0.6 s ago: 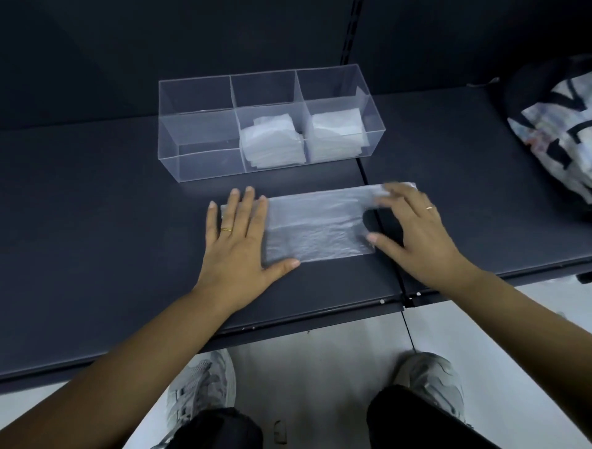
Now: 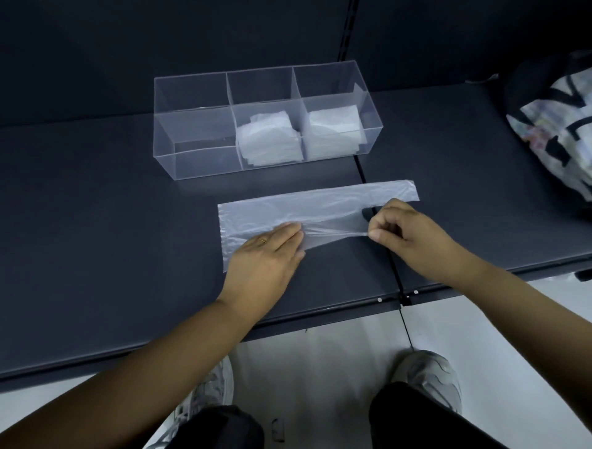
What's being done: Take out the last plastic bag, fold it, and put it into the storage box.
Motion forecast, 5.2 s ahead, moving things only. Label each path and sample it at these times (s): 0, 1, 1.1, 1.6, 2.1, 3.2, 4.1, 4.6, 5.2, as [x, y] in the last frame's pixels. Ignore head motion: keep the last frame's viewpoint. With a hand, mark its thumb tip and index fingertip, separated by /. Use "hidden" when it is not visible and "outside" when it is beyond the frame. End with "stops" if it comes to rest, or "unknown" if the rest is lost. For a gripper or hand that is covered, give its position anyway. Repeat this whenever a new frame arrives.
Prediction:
translucent white plastic bag: [310, 218] [287, 218] [286, 218] [311, 204] [314, 213] [328, 254] [313, 245] [302, 238] [304, 235]
left hand: [297, 254]/[296, 235] [203, 216]/[209, 220] [207, 216]/[212, 210] [296, 266]/[273, 215] [296, 266]/[279, 223] [372, 275]/[406, 251] [287, 218]/[295, 204] [332, 334]/[327, 288] [337, 293]/[316, 251]
right hand: [368, 233]/[370, 239] [348, 195]/[350, 205] [346, 193]/[350, 204] [294, 238]/[281, 205] [396, 193]/[400, 170] [443, 216]/[408, 220] [341, 249]/[347, 247] [337, 246]/[341, 245] [343, 259]/[343, 246]

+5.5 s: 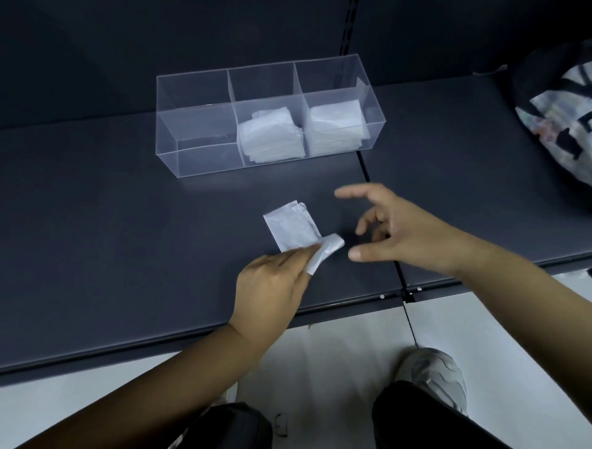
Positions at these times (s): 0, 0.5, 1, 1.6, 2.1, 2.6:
translucent white plastic bag: [302, 237] [295, 229] [300, 229] [293, 237] [274, 213] [266, 125]
left hand: [310, 254]/[320, 242] [280, 221]/[282, 244] [301, 242]/[288, 205] [309, 251]/[276, 213] [276, 199]/[274, 195] [252, 168]/[232, 127]
right hand: [346, 255]/[334, 200] [315, 239]/[317, 238] [317, 233]/[316, 225] [306, 240]/[308, 227] [288, 197]/[291, 195] [277, 110]/[281, 111]

